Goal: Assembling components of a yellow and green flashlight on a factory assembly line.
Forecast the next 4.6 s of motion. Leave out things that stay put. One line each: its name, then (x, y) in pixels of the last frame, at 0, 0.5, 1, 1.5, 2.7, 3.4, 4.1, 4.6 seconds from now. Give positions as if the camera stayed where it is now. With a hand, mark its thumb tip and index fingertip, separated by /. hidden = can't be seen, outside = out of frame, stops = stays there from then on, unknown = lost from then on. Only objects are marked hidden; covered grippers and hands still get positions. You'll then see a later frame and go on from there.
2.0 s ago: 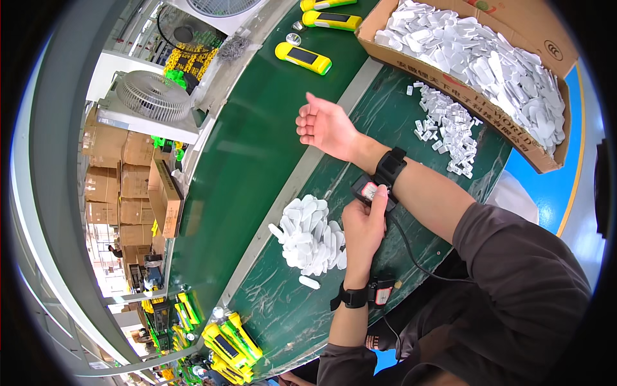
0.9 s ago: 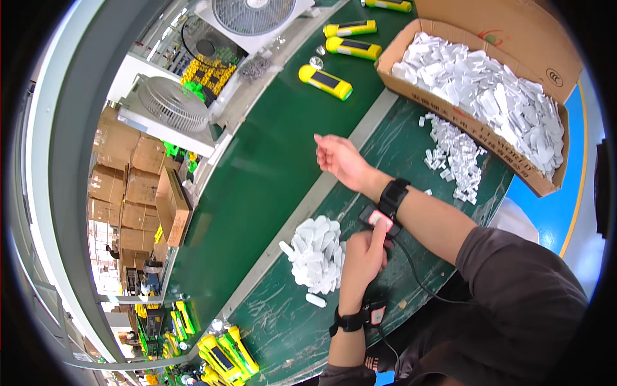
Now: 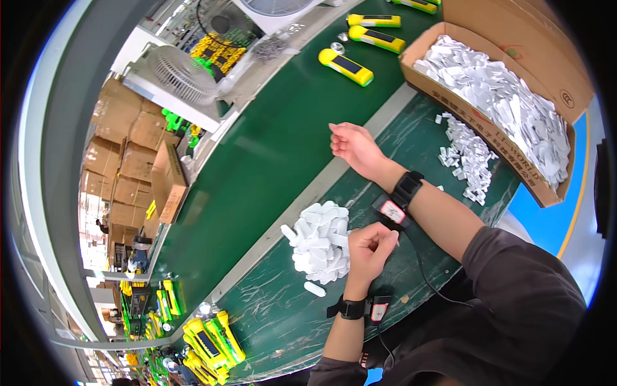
left hand: (394, 233)/(394, 242) (394, 236)/(395, 232) (392, 236)/(396, 225) (395, 218)/(388, 223) (338, 243)/(349, 244) (351, 218)/(358, 250) (368, 228)/(363, 250) (354, 232)/(352, 258)
right hand: (333, 123)/(338, 131) (334, 122)/(335, 127) (335, 121)/(336, 127) (336, 122)/(337, 128) (337, 121)/(337, 127) (344, 117)/(341, 121) (350, 118)/(348, 120) (347, 121)/(348, 125)

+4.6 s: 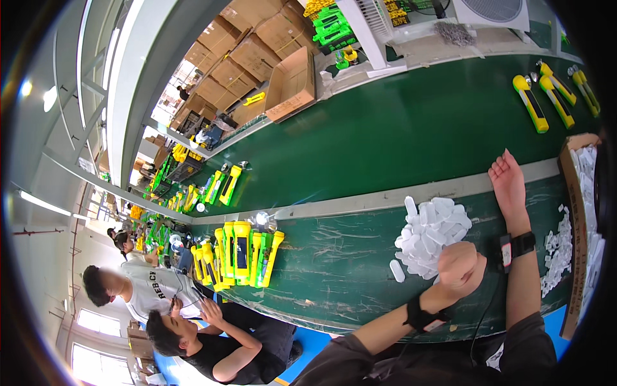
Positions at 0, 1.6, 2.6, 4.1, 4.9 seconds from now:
yellow and green flashlight: (230, 184) (240, 189) (388, 175) (424, 175) (434, 167)
left hand: (478, 248)/(465, 269) (192, 199)/(189, 192) (399, 175)/(393, 175) (423, 167)/(429, 160) (424, 170)/(428, 153)
right hand: (507, 152)/(506, 156) (489, 172)/(494, 177) (486, 154)/(488, 161) (455, 194)/(447, 177) (450, 204)/(453, 174)

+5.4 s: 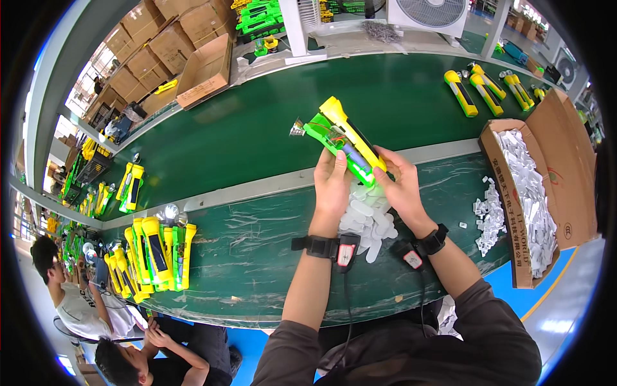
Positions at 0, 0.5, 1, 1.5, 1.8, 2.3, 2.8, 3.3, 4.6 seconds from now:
yellow and green flashlight: (345, 143) (343, 144) (341, 144) (334, 150) (331, 155) (327, 154) (329, 153) (326, 150) (338, 157)
white oval plastic cover: hidden hidden hidden hidden hidden (375, 192) (326, 151) (319, 153) (327, 150)
left hand: (341, 151)/(345, 136) (338, 152)/(343, 140) (338, 153)/(339, 139) (334, 153)/(336, 140) (348, 155)/(334, 140) (345, 152)/(333, 145) (356, 159)/(334, 140) (345, 152)/(333, 138) (325, 152)/(340, 143)
right hand: (373, 171)/(375, 150) (376, 166)/(371, 155) (376, 164)/(370, 154) (365, 173)/(362, 162) (370, 183)/(372, 167) (381, 196)/(384, 189) (333, 156)/(337, 149) (327, 156)/(332, 153) (359, 189)/(356, 159)

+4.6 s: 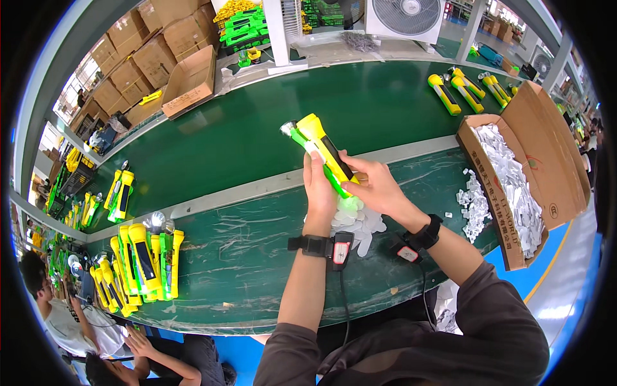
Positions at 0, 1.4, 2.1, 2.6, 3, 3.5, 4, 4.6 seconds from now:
yellow and green flashlight: (325, 156) (333, 166) (336, 163) (336, 165) (335, 164) (345, 163) (371, 139) (314, 93)
white oval plastic cover: (313, 151) (336, 148) hidden hidden hidden hidden hidden hidden
small white switch piece: hidden (422, 165) (335, 144) hidden hidden hidden hidden hidden
left hand: (312, 152)/(325, 143) (336, 153)/(335, 148) (351, 156)/(329, 134) (351, 158)/(327, 136) (350, 160)/(330, 137) (335, 175)/(330, 150) (324, 152)/(333, 135) (306, 111)/(286, 78)
right hand: (346, 186)/(342, 158) (422, 171)/(420, 165) (336, 145)/(341, 144) (333, 148)/(332, 132) (335, 152)/(331, 137) (401, 127)/(368, 129) (398, 128)/(373, 125) (407, 131)/(383, 126)

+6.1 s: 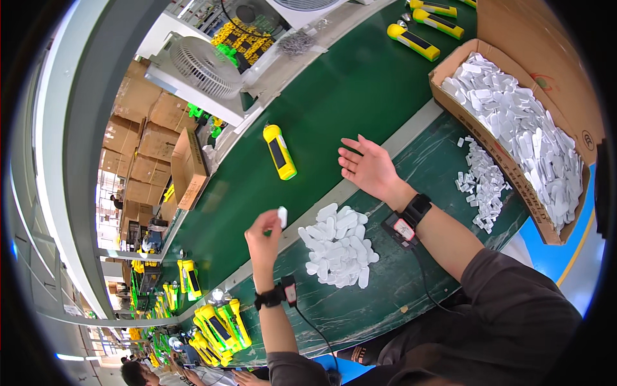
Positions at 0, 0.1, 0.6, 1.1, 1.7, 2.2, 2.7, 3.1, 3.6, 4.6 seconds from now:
white oval plastic cover: (282, 217) (305, 232) (305, 236) hidden hidden hidden hidden hidden hidden hidden
left hand: (276, 220)/(275, 214) (300, 236)/(296, 221) (264, 235)/(276, 215) (267, 252)/(279, 223) (257, 248)/(269, 236) (260, 241)/(266, 234) (261, 242)/(268, 239) (257, 244)/(262, 229) (246, 197)/(242, 172) (301, 239)/(253, 206)
right hand: (361, 137)/(344, 142) (362, 135)/(345, 140) (360, 139)/(347, 143) (349, 144)/(339, 148) (352, 142)/(342, 145) outside unknown

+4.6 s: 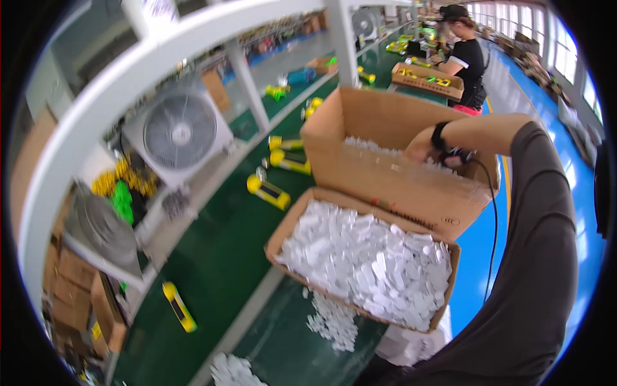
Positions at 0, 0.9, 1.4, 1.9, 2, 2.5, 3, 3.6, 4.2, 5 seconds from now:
handful of small white plastic pieces: hidden hidden hidden hidden hidden (413, 131) (430, 113) (303, 275) (305, 293) (296, 306)
left hand: (207, 378)/(166, 357) outside outside outside outside outside (185, 374)/(178, 371) (175, 370)/(172, 365) (182, 365)/(181, 360) (180, 366)/(179, 361)
right hand: (408, 171)/(397, 167) (420, 180)/(419, 176) (421, 171)/(419, 165) (403, 174)/(399, 167) (404, 174)/(400, 165) (404, 142)/(401, 132) (433, 129)/(419, 109) (298, 289)/(296, 273) (317, 307)/(298, 292) (308, 312)/(293, 300)

